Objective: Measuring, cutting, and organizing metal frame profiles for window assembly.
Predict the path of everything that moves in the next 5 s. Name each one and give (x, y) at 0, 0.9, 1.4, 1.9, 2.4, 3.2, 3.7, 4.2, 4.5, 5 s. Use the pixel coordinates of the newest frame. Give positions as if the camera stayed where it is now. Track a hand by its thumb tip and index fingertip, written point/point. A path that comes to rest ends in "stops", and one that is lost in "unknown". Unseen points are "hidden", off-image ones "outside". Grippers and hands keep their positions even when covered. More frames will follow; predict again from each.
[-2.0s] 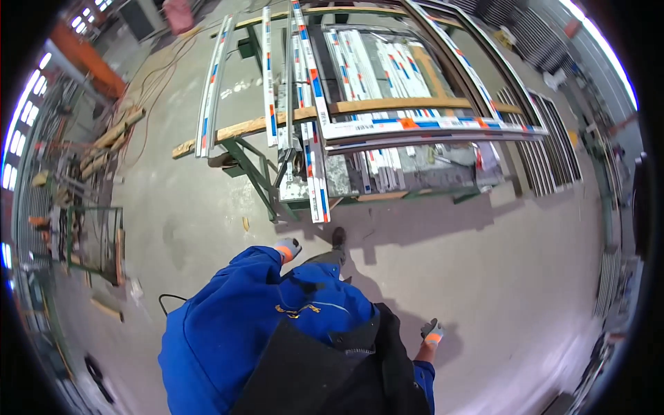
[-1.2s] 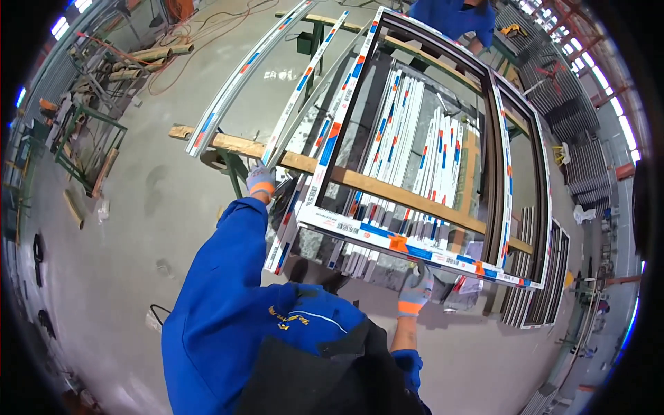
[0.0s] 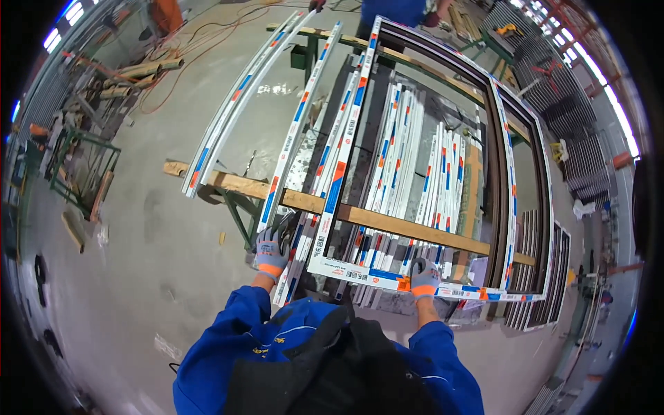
long white metal strip with printed film: (246, 98) (246, 98) (246, 98) (246, 98) (246, 98) (379, 125) (374, 131) (368, 153) (385, 149) (367, 173)
left hand: (287, 244)/(279, 227) (288, 237)/(283, 222) (291, 231)/(289, 217) (312, 194)/(307, 181) (352, 185)/(341, 154) (358, 181)/(350, 159) (355, 181)/(346, 158) (356, 170)/(334, 149) (345, 178)/(333, 155) (321, 252)/(322, 236)
right hand: (417, 264)/(419, 261) (412, 265)/(417, 263) (411, 266)/(416, 264) (416, 264)/(417, 262) (385, 248)/(387, 248) (356, 230)/(363, 231) (365, 230)/(374, 225) (355, 220)/(366, 217) (370, 232)/(382, 223) (348, 215)/(363, 212)

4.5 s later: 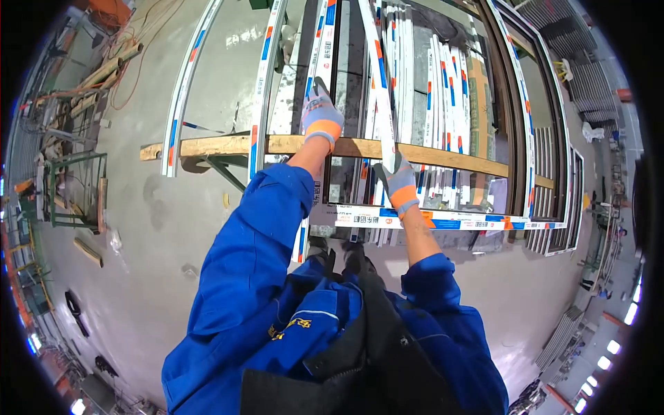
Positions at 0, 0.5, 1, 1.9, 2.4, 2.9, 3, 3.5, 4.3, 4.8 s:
long white metal strip with printed film: (378, 67) (351, 106) (342, 128) (337, 61) (202, 106) (92, 252) (88, 283) (71, 304) (43, 253) (42, 236)
left hand: (335, 105)/(316, 83) (322, 196)/(320, 177) (321, 237)/(325, 222) (258, 313)/(250, 306) (175, 334)/(170, 329) (107, 293)/(103, 287) (100, 289)/(96, 283) (79, 265)/(82, 265) (52, 229)/(54, 231) (48, 209)/(52, 214)
right hand: (375, 162)/(388, 150) (345, 147)/(363, 140) (337, 148)/(353, 144) (362, 130)/(386, 123) (269, 224)/(288, 206) (150, 248)/(154, 240) (127, 255)/(130, 245) (76, 251)/(75, 245) (48, 175)/(48, 168) (15, 186)/(15, 181)

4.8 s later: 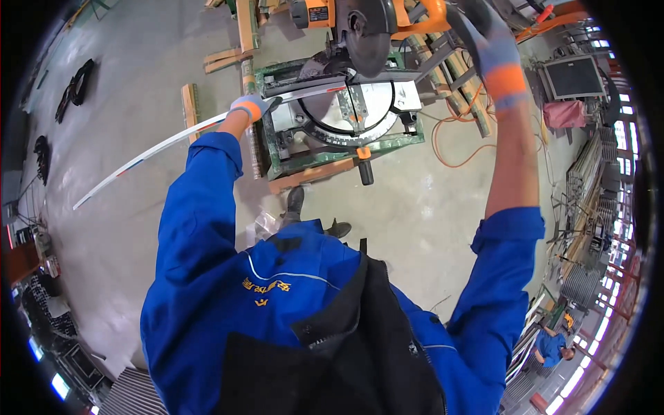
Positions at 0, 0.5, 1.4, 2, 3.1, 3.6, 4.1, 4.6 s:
long white metal strip with printed film: (197, 128) (201, 124) (202, 124) (203, 124) (206, 124) (206, 124) (201, 122) (265, 135)
orange miter saw head with handle: (386, 23) (381, 33) (383, 64) (383, 62) (385, 69) (380, 80) (387, 30) (423, 44)
left hand: (275, 99)/(257, 104) (271, 100)/(257, 105) (268, 101)/(259, 106) (263, 102)/(259, 105) (265, 102)/(260, 106) (265, 104)/(260, 108) (261, 99)/(252, 101) (250, 133)/(249, 128)
right hand: (451, 12)/outside outside (421, 65)/(428, 66) (420, 72)/(426, 72) (416, 84)/(427, 80) (403, 109)/(421, 100) (415, 19)/(430, 17) (453, 229)/(457, 221)

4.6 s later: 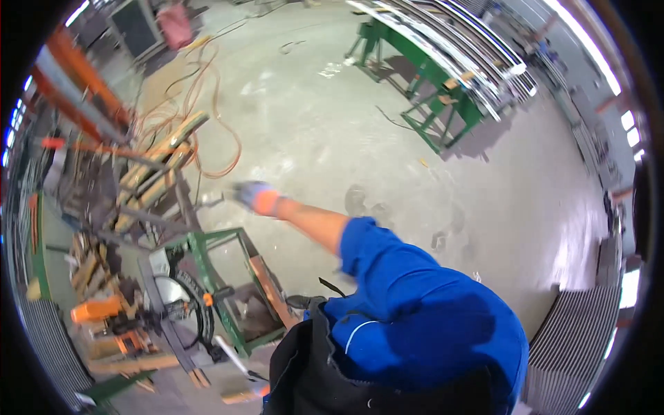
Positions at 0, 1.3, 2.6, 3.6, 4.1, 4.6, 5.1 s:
long white metal strip with printed film: (232, 356) (442, 87) (468, 38) (456, 38) (461, 41) (463, 41) (472, 43)
left hand: (233, 369)/(230, 368) (488, 142)/(478, 142) (466, 58)/(458, 55) (473, 58)/(462, 55) (473, 59)/(462, 53) (470, 59)/(464, 56) (486, 70)/(478, 67)
right hand: (241, 201)/(234, 197) (495, 161)/(496, 160) (491, 72)/(488, 71) (480, 69)/(478, 68) (481, 68)/(479, 67) (488, 75)/(486, 72) (496, 82)/(494, 81)

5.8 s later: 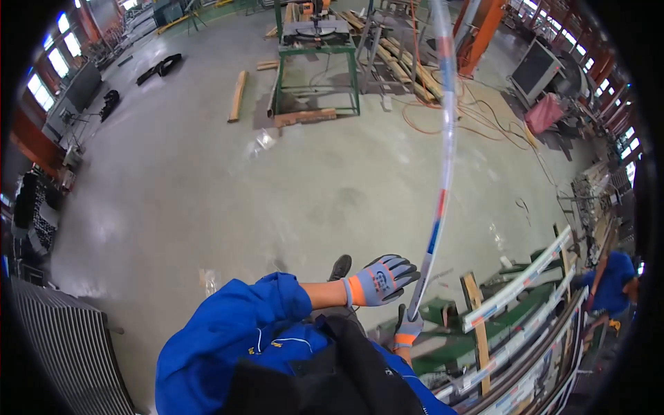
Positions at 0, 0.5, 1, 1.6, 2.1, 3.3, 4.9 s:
long white metal strip with printed film: (447, 156) (251, 120) (244, 88) (251, 46) (261, 38) (262, 39) (255, 48)
left hand: (403, 293)/(418, 277) (325, 143)/(320, 131) (301, 94)/(297, 95) (284, 47)/(279, 52) (292, 36)/(285, 41) (293, 36)/(287, 41) (281, 49)/(280, 52)
right hand: (403, 308)/(406, 314) (366, 158)/(374, 157) (335, 97)/(340, 100) (360, 44)/(366, 45) outside (337, 7)/(339, 8) (327, 21)/(338, 22)

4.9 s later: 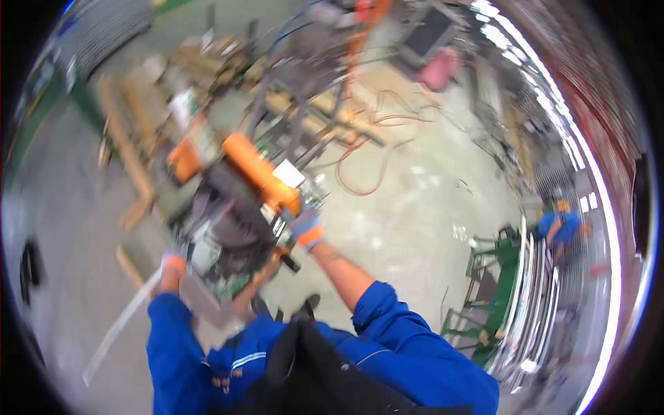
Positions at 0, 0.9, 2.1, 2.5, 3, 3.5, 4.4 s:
long white metal strip with printed film: (145, 293) hidden (486, 347) (513, 337) (528, 338) (535, 327) (528, 327)
orange miter saw head with handle: (247, 187) (236, 140) hidden hidden hidden hidden hidden
right hand: (271, 209)/(285, 188) (394, 271)/(393, 267) (474, 388)/(478, 386) (478, 393)/(476, 394) (508, 373)/(510, 371) (521, 356)/(521, 353) (519, 345)/(518, 344)

